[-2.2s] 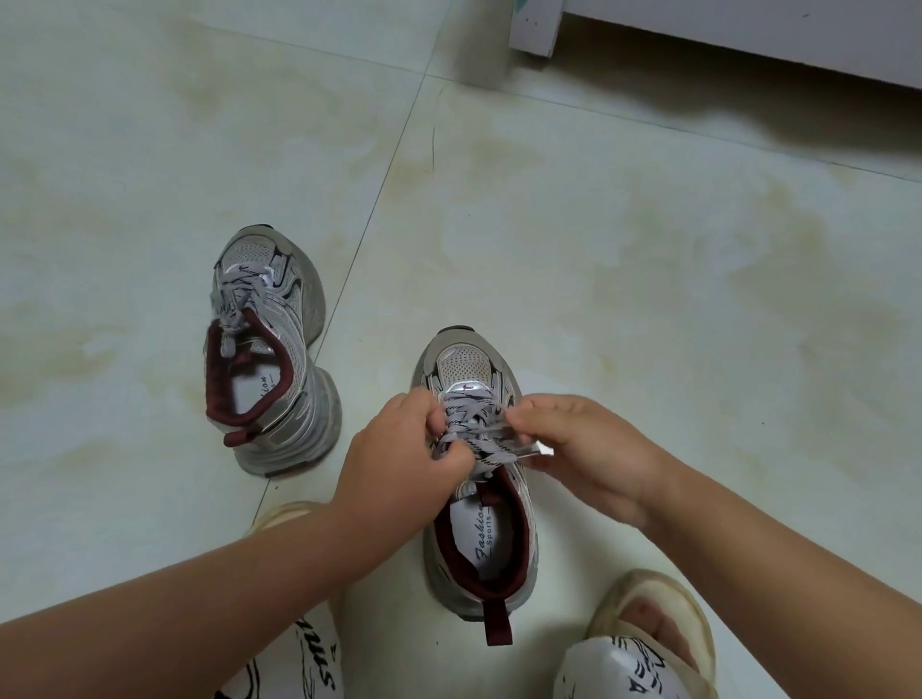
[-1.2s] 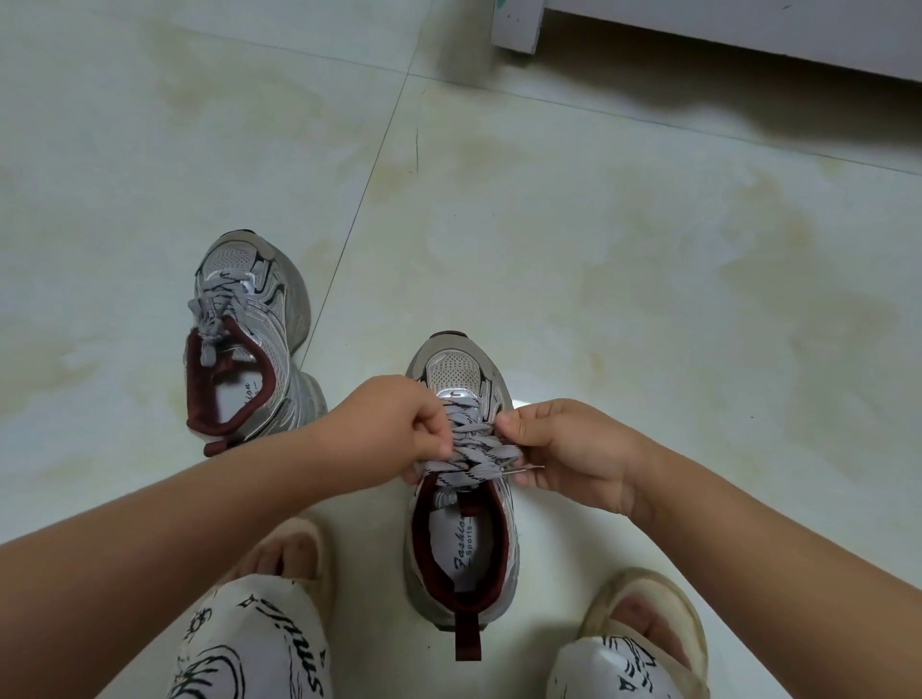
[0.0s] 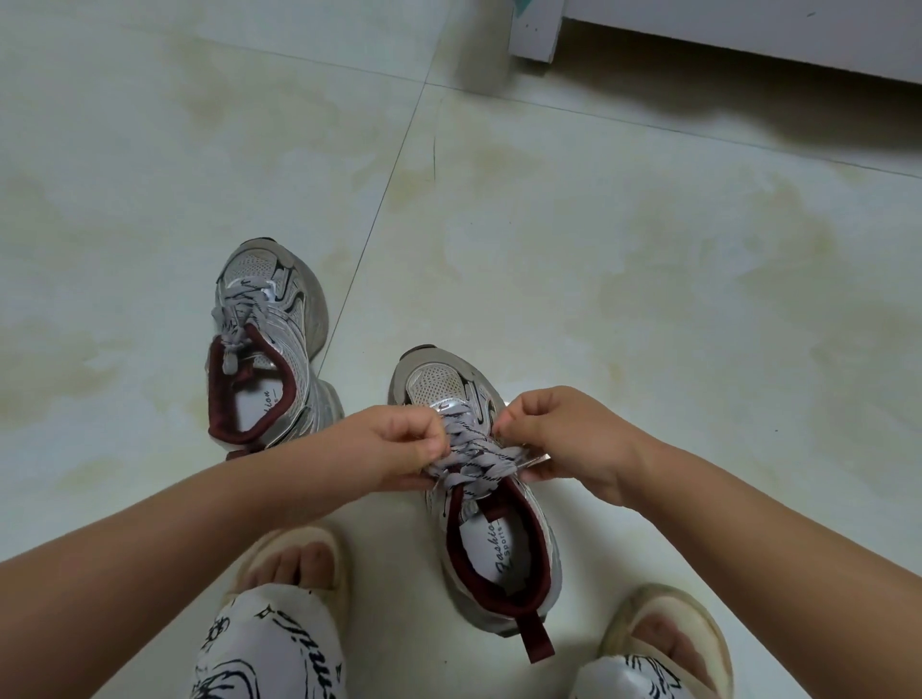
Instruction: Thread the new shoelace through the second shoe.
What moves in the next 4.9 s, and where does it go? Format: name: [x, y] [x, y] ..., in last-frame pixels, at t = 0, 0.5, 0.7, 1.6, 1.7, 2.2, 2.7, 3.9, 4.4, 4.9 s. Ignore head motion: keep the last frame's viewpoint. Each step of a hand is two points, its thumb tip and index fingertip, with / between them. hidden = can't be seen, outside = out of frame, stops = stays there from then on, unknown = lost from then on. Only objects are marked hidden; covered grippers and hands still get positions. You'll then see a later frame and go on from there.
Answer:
grey sneaker with maroon lining: [477, 491] [473, 494] [470, 495] [461, 505] [461, 505] [455, 500] [452, 495] [451, 491] stops
grey patterned shoelace: [473, 451] [463, 451] [471, 452] [449, 457] [449, 457] [447, 451] [449, 445] [459, 453] [450, 447] [452, 449]
left hand: [449, 447]/[447, 463] [442, 428]/[449, 450] [451, 454]/[440, 473] [427, 456]/[434, 456] [419, 467]/[435, 463] [415, 420]/[403, 432] [431, 433]/[436, 449] [421, 439]/[437, 436] [429, 439]/[425, 444] [422, 451]/[438, 441]
right hand: [491, 428]/[492, 434] [477, 435]/[485, 447] [471, 423]/[475, 436] [462, 464]/[479, 469] [473, 457]/[486, 469] [455, 458]/[472, 456] [457, 447]/[476, 459] [483, 452]/[498, 454] [452, 446]/[477, 462] [454, 439]/[478, 455]

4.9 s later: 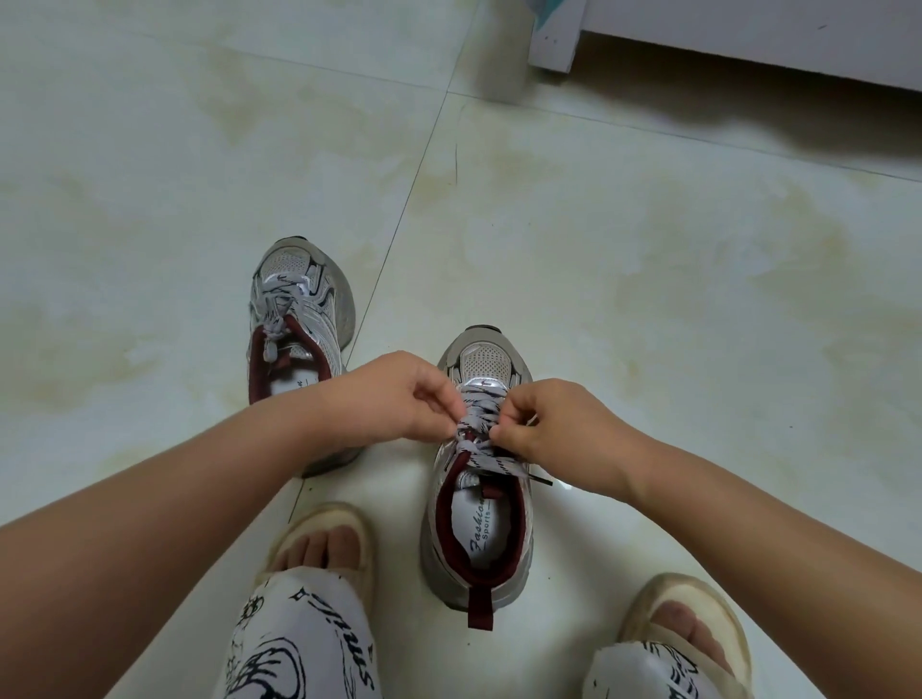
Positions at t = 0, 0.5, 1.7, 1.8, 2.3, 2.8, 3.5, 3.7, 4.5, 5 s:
grey sneaker with maroon lining: [480, 470] [481, 468] [485, 470] [487, 470] [489, 463] [490, 466] [491, 464] [492, 465] [494, 456] [496, 454]
grey patterned shoelace: [480, 434] [483, 429] [501, 436] [504, 438] [499, 434] [508, 437] [506, 431] [508, 434] [514, 427] [515, 426]
left hand: [450, 437]/[467, 426] [455, 395]/[462, 392] [471, 475]/[463, 462] [447, 496]/[450, 472] [457, 437]/[452, 452] [503, 435]/[497, 441] [496, 449]/[498, 460] [489, 441]/[488, 448] [508, 398]/[502, 422] [505, 427]/[506, 433]
right hand: [482, 425]/[506, 439] [479, 427]/[502, 437] [512, 475]/[543, 495] [515, 481]/[546, 500] [522, 411]/[524, 448] [508, 417]/[507, 419] [510, 408]/[527, 431] [507, 432]/[518, 438] [530, 401]/[533, 376] [538, 416]/[529, 390]

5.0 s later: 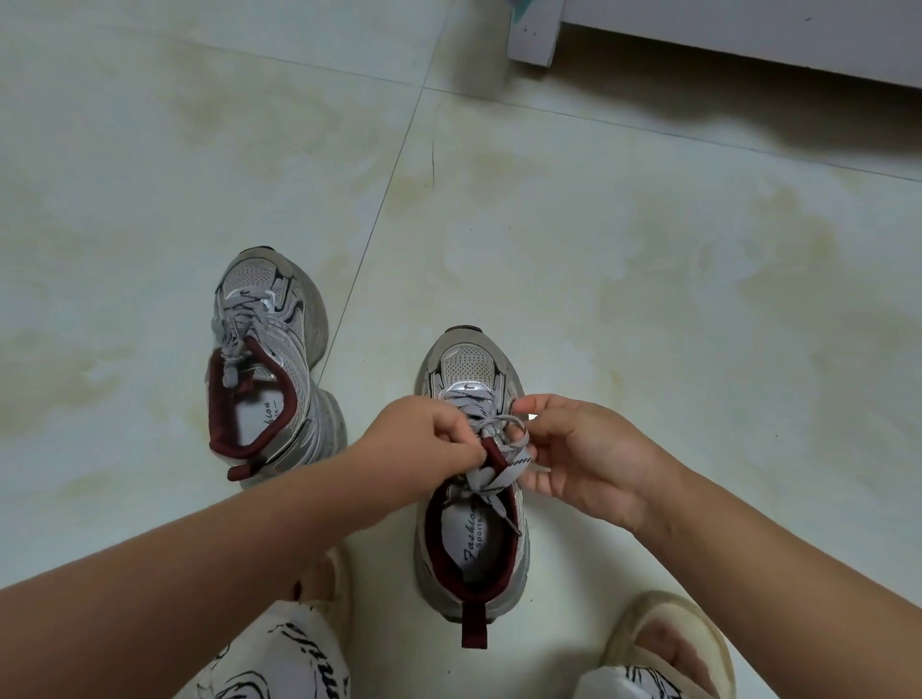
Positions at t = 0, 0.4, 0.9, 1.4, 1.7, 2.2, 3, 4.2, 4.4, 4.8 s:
grey sneaker with maroon lining: [473, 480] [476, 479] [473, 479] [470, 486] [468, 488] [466, 496] [462, 501] [444, 510] [439, 508] [447, 515]
grey patterned shoelace: [493, 450] [478, 449] [486, 450] [475, 456] [470, 456] [475, 449] [477, 458] [452, 465] [440, 453] [453, 472]
left hand: [482, 451]/[481, 461] [471, 452]/[439, 467] [492, 436]/[487, 445] [457, 464]/[460, 463] [468, 434]/[457, 459] [446, 441]/[446, 462] [470, 489]/[461, 500] [433, 460]/[431, 474] [411, 442]/[422, 463] [415, 488]/[428, 501]
right hand: [517, 436]/[507, 410] [491, 419]/[504, 442] [489, 430]/[496, 433] [485, 456]/[488, 437] [483, 431]/[495, 447] [523, 444]/[523, 454] [493, 465]/[499, 466] [499, 490]/[471, 477] [439, 556]/[480, 518] [476, 471]/[472, 487]

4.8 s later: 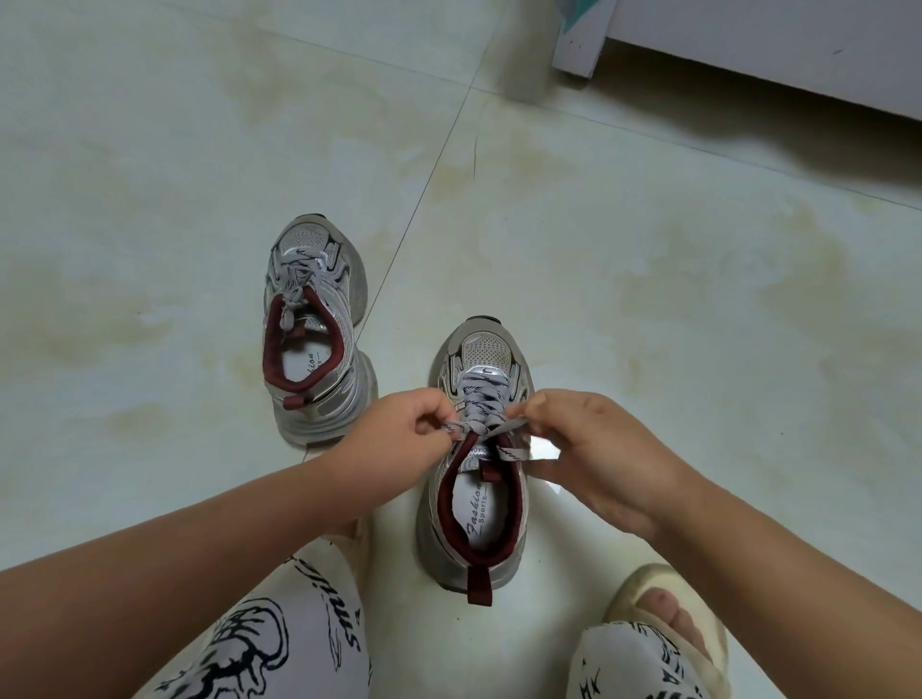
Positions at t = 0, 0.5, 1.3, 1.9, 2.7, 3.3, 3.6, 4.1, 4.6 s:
grey sneaker with maroon lining: [478, 457] [491, 466] [507, 471] [509, 471] [504, 470] [501, 469] [505, 470] stops
grey patterned shoelace: [487, 419] [502, 425] [505, 429] [510, 430] [506, 426] [506, 421] [516, 436] stops
left hand: [448, 437]/[462, 444] [464, 408]/[461, 416] [484, 460]/[496, 450] [489, 436]/[499, 447] [487, 409]/[494, 403] [487, 399]/[485, 407] [495, 410]/[494, 419] [500, 459]/[500, 448] [489, 433]/[493, 444]
right hand: [509, 419]/[506, 430] [535, 451]/[555, 453] [507, 431]/[534, 448] [520, 458]/[545, 463] [511, 454]/[508, 440] [511, 439]/[512, 443] [526, 451]/[546, 459] [557, 424]/[563, 440] [537, 442]/[563, 472]

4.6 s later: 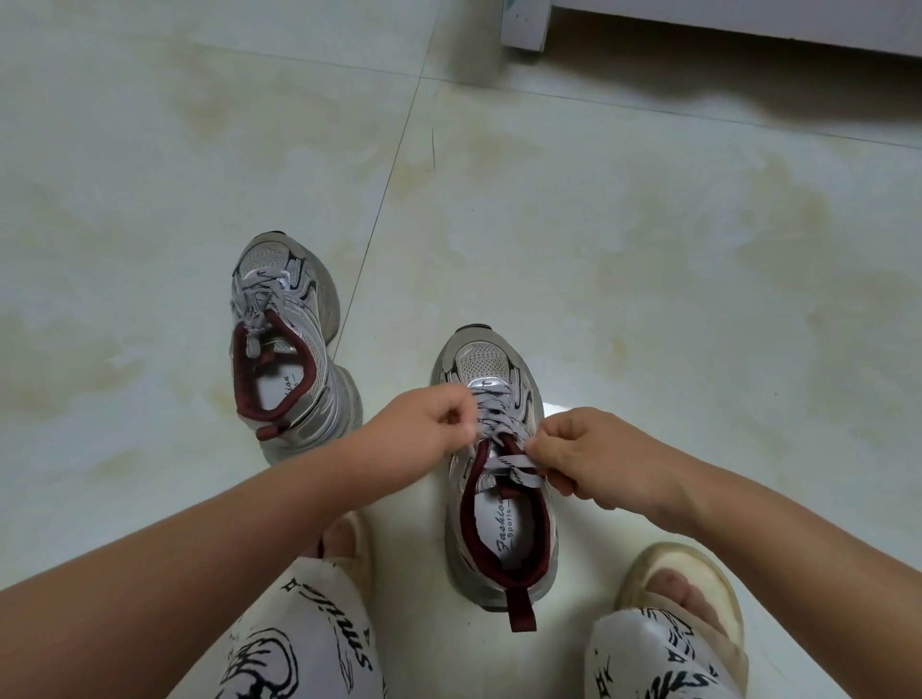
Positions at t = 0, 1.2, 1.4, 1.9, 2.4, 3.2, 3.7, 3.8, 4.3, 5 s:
grey patterned shoelace: [501, 434] [508, 437] [511, 441] [496, 426] [491, 427] [517, 435] [497, 380] [502, 376] [511, 410] [495, 435]
left hand: [473, 436]/[476, 449] [480, 470]/[495, 444] [487, 478]/[480, 485] [511, 441]/[510, 441] [480, 461]/[471, 475] [462, 450]/[471, 473] [519, 324]/[513, 343] [544, 317]/[523, 339] [517, 392]/[506, 390] [496, 401]/[502, 422]
right hand: [522, 440]/[549, 469] [538, 508]/[582, 509] [524, 475]/[550, 488] [495, 524]/[507, 535] [518, 468]/[532, 453] [566, 350]/[537, 394] [476, 408]/[489, 432] [463, 407]/[501, 441] [504, 370]/[493, 422] [472, 419]/[505, 409]

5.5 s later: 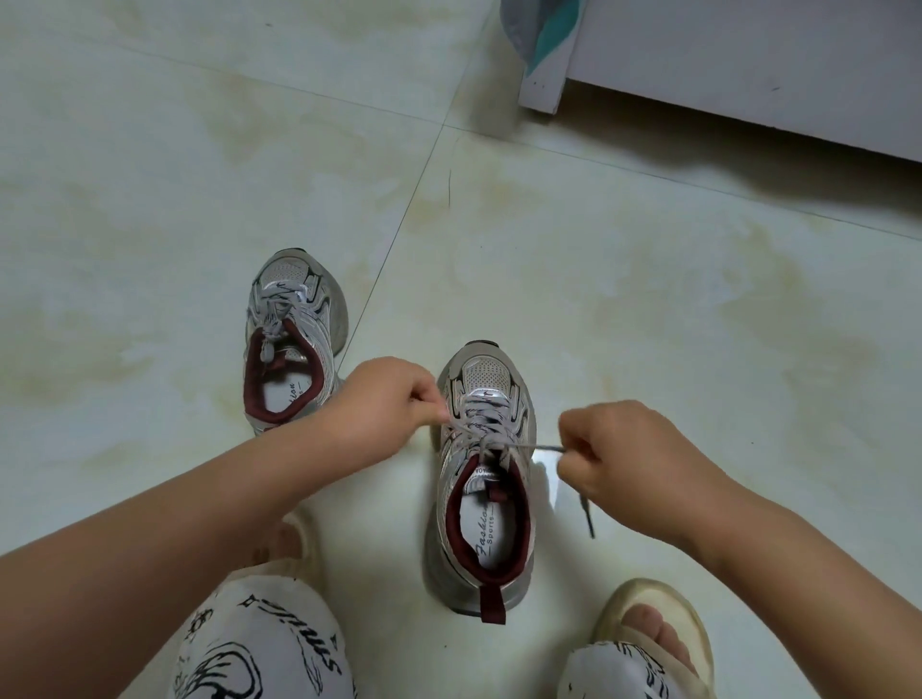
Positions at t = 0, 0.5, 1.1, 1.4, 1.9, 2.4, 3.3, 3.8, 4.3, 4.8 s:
grey patterned shoelace: [487, 434] [503, 428] [495, 404] [488, 426] [503, 421] [518, 423] [504, 433] [500, 431] [486, 427] [476, 426]
left hand: [451, 406]/[442, 415] [495, 388]/[517, 397] [509, 379]/[502, 391] [455, 412]/[433, 437] [531, 404]/[503, 431] [511, 455]/[515, 450] [491, 447]/[518, 452] [492, 438]/[504, 439] [488, 455]/[490, 474] [490, 478]/[494, 463]
right hand: [562, 448]/[590, 464] [555, 405]/[556, 389] [491, 432]/[496, 443] [508, 444]/[515, 453] [498, 446]/[508, 473] [509, 440]/[515, 429] [500, 455]/[519, 429] [502, 452]/[511, 445] [512, 453]/[501, 450] [505, 447]/[508, 457]

